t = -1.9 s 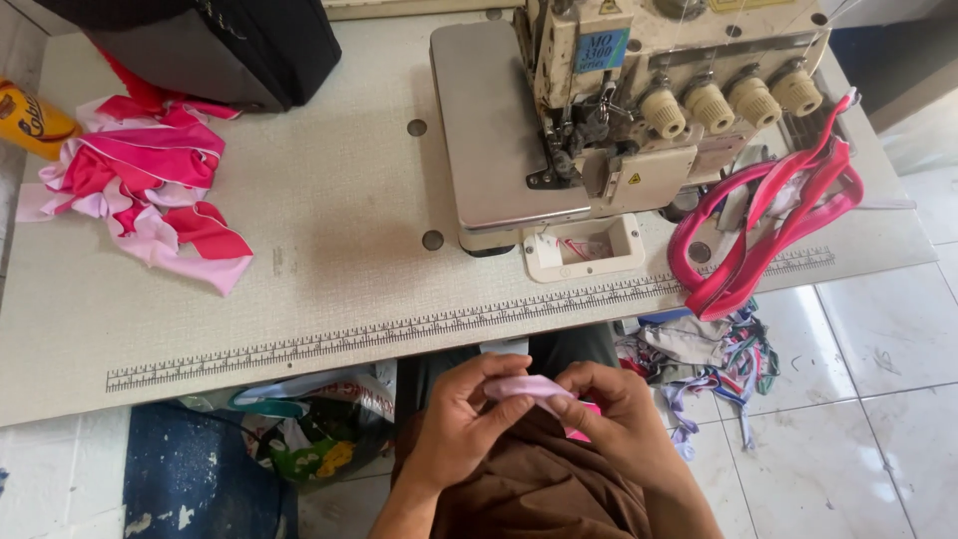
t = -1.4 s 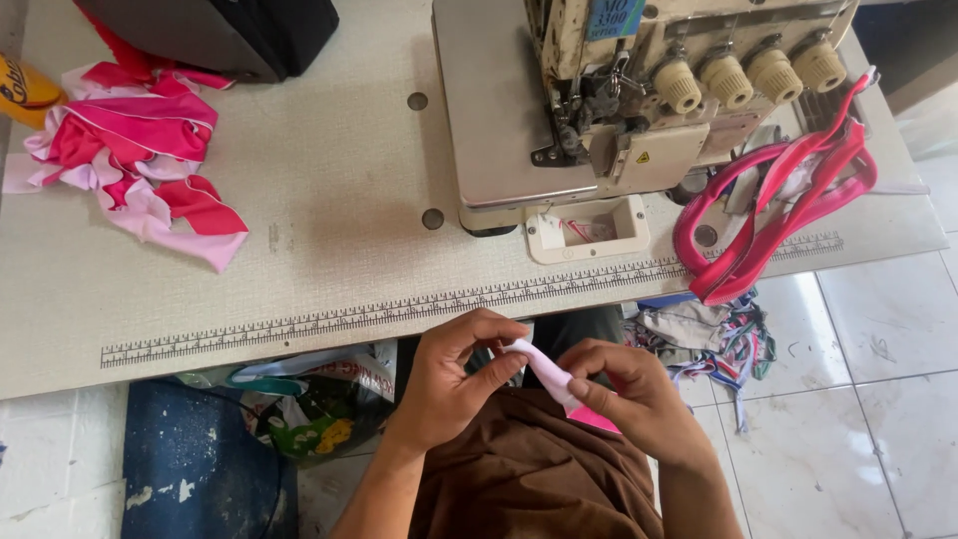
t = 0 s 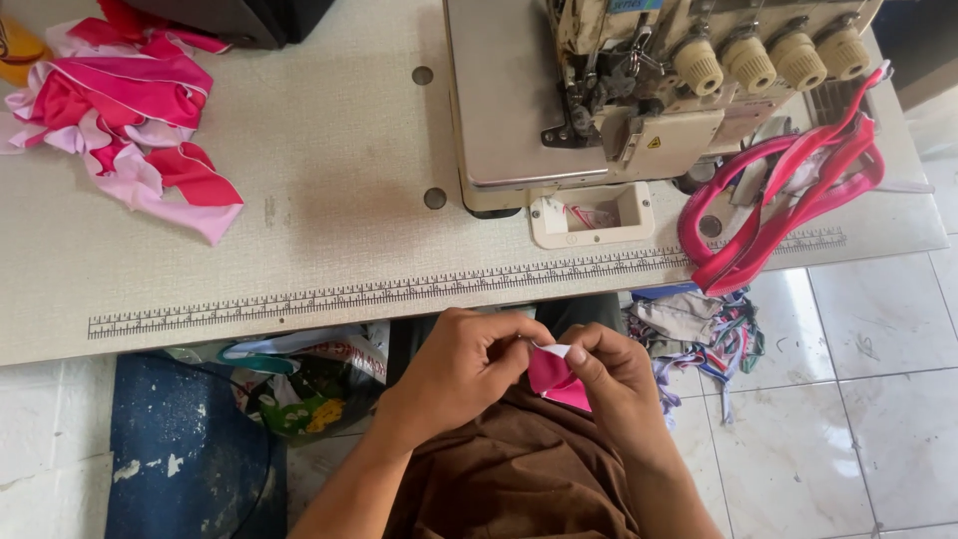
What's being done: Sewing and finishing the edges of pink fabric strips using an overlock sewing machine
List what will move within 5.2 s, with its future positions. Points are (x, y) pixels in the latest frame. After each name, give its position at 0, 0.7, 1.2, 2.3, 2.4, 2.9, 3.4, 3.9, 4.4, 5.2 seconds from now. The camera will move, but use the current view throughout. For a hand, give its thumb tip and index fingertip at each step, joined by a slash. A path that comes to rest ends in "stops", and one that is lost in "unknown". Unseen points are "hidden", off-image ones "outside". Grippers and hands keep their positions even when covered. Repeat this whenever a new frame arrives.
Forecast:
pink and pale lilac fabric strip: (557, 374) (553, 372) (557, 360) (567, 342) (564, 337) (594, 233) (597, 238) (594, 234) (588, 216) (589, 230)
left hand: (525, 344)/(551, 353) (547, 357)/(564, 296) (557, 337)/(564, 283) (554, 296)/(555, 274) (562, 261)/(572, 243) (576, 138)/(570, 129) (566, 119)/(537, 49) (563, 110)/(531, 46) (566, 122)/(523, 47) (598, 272)/(570, 235)
right hand: (569, 349)/(564, 370) (554, 360)/(562, 319) (544, 362)/(567, 325) (583, 328)/(568, 370) (571, 315)/(553, 359) (604, 187)/(581, 215) (605, 175)/(590, 219) (606, 182)/(582, 209) (587, 219)/(575, 235) (579, 325)/(589, 333)

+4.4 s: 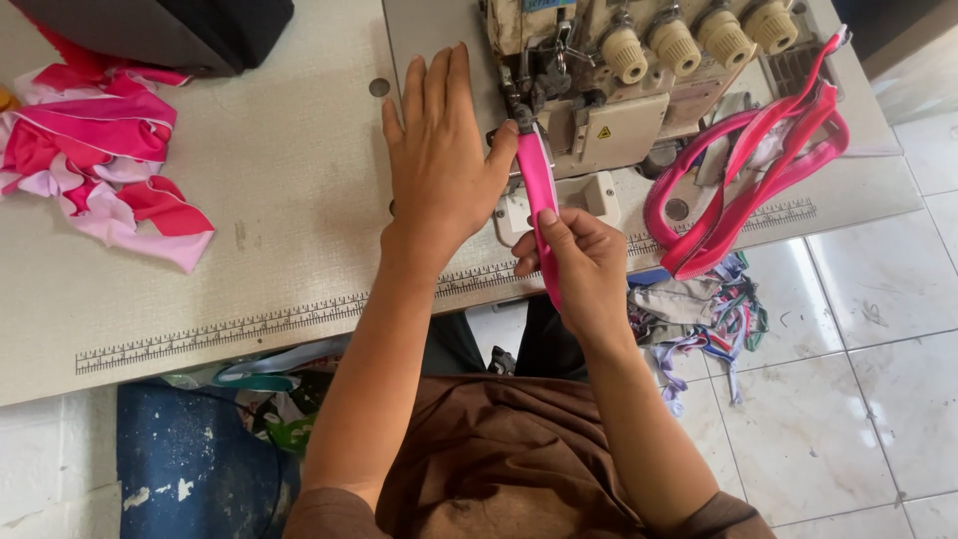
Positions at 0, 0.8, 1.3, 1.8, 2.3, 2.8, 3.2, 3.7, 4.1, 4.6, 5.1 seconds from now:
pink and pale lilac fabric strip: (542, 213) (546, 225) (534, 253) (545, 253) (539, 267) (537, 267) (542, 263) (554, 250) (563, 241) (559, 242) (553, 220)
left hand: (511, 122)/(459, 53) (555, 266)/(527, 233) (541, 269)/(529, 237) (559, 293)/(531, 251) (555, 334)/(538, 307) (543, 351)/(540, 315) (562, 368)/(568, 356) (556, 354)/(532, 340) (563, 242)/(565, 259) (565, 258)/(569, 267) (557, 244)/(558, 248)
right hand: (541, 215)/(531, 232) (547, 320)/(559, 327) (579, 351)/(580, 330) (576, 318)/(546, 313) (530, 417)/(549, 419) (537, 380)/(543, 369) (592, 343)/(559, 334) (558, 324)/(544, 342) (577, 324)/(557, 362) (569, 330)/(552, 363) (563, 288)/(543, 318)

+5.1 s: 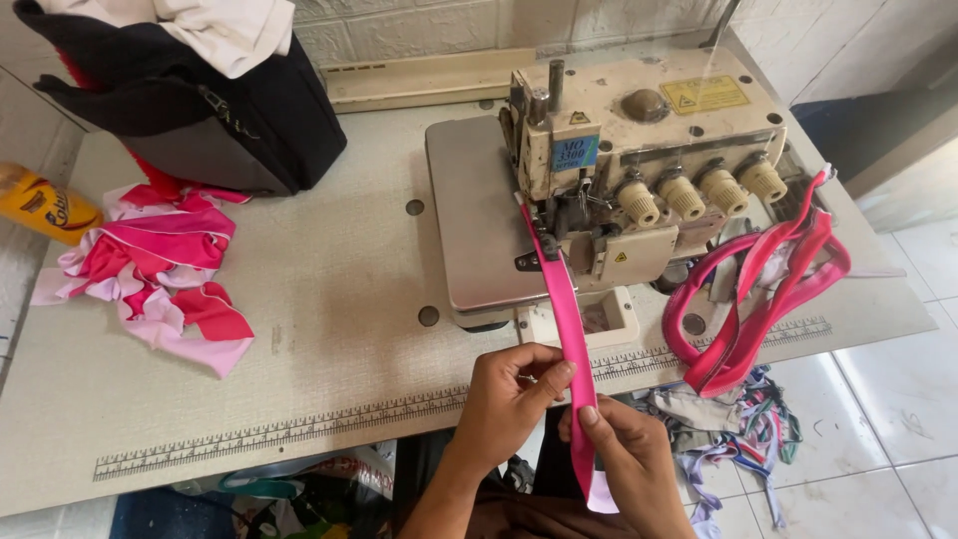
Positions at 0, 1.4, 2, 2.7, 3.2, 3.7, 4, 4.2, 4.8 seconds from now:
pink and pale lilac fabric strip: (572, 341) (565, 313) (563, 305) (568, 319) (568, 313) (553, 281) (552, 278) (552, 274) (566, 296)
left hand: (577, 368)/(578, 369) (584, 383)/(589, 389) (590, 388)/(593, 393) (561, 379)/(571, 395) (566, 379)/(571, 393) (552, 373)/(558, 376) (560, 374)/(556, 356) (569, 381)/(567, 362) (582, 390)/(589, 393)
right hand: (583, 408)/(564, 437) (616, 434)/(622, 399) (588, 420)/(581, 426) (593, 432)/(586, 459) (591, 401)/(581, 426) (565, 352)/(559, 374) (563, 314)/(554, 343) (570, 325)/(559, 344) outside/(553, 505)

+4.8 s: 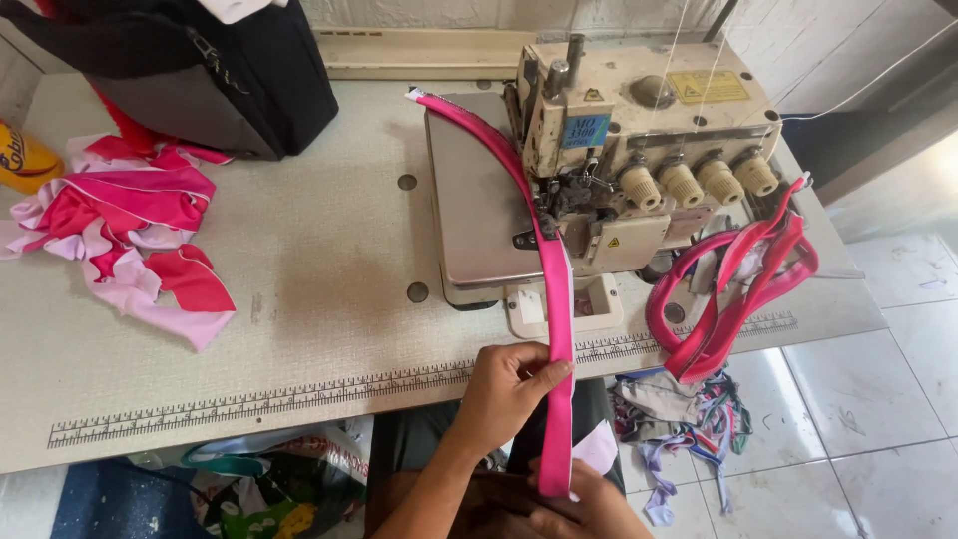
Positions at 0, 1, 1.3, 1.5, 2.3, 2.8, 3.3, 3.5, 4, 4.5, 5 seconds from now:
pink and pale lilac fabric strip: (557, 277) (557, 260) (552, 250) stops
left hand: (572, 366)/(577, 370) (587, 384)/(581, 385) (570, 372)/(566, 382) (563, 365)/(569, 363) (582, 373)/(568, 377) (549, 355)/(548, 358) (559, 366)/(555, 383) (565, 369)/(562, 392) (573, 369)/(567, 383) (557, 374)/(561, 388) (543, 358)/(543, 345)
right hand: (532, 513)/(530, 481) (575, 341)/(557, 351) (558, 310)/(538, 330) (562, 281)/(536, 309) (573, 347)/(561, 366) (561, 306)/(544, 326) (553, 333)/(544, 340) (551, 344)/(542, 360) (550, 352)/(556, 363) (567, 366)/(565, 368) (556, 316)/(556, 331)

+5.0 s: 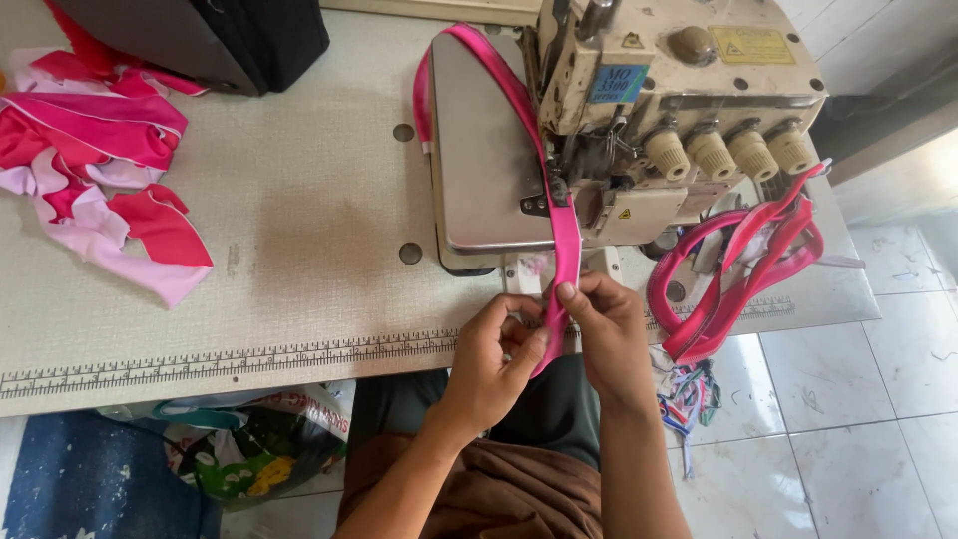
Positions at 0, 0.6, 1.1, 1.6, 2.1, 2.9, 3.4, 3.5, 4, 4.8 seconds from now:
left hand: (545, 328)/(545, 314) (562, 329)/(559, 345) (565, 332)/(561, 352) (570, 336)/(563, 334) (562, 329)/(560, 335) (568, 334)/(558, 346) (565, 349)/(563, 344) (563, 344)/(563, 338) (551, 320)/(552, 309) (549, 318)/(543, 304)
right hand: (559, 285)/(558, 300) (545, 310)/(543, 305) (546, 318)/(540, 326) (566, 292)/(559, 303) (559, 280)/(549, 292) (545, 315)/(552, 324) (572, 323)/(580, 334) (565, 323)/(574, 333) (564, 259)/(561, 273) (569, 311)/(568, 313)

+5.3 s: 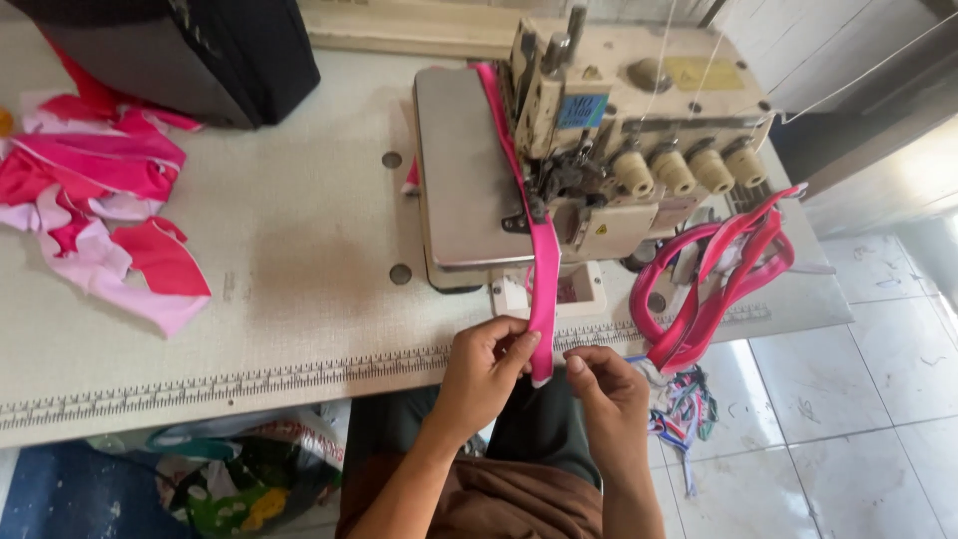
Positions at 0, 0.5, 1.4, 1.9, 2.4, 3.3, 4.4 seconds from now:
pink and pale lilac fabric strip: (542, 234) (543, 231) (541, 228) (542, 227) (540, 228) (531, 205) (533, 211)
left hand: (540, 335)/(548, 347) (536, 335)/(547, 343) (539, 344)/(538, 320) (544, 341)/(534, 370) (540, 344)/(502, 370) (530, 337)/(533, 345) (556, 293)/(539, 308)
right hand: (572, 359)/(566, 362) (550, 319)/(544, 288) (542, 293)/(539, 304) (534, 321)/(530, 339) (541, 287)/(528, 307) (550, 273)/(527, 296) (550, 269)/(539, 296)

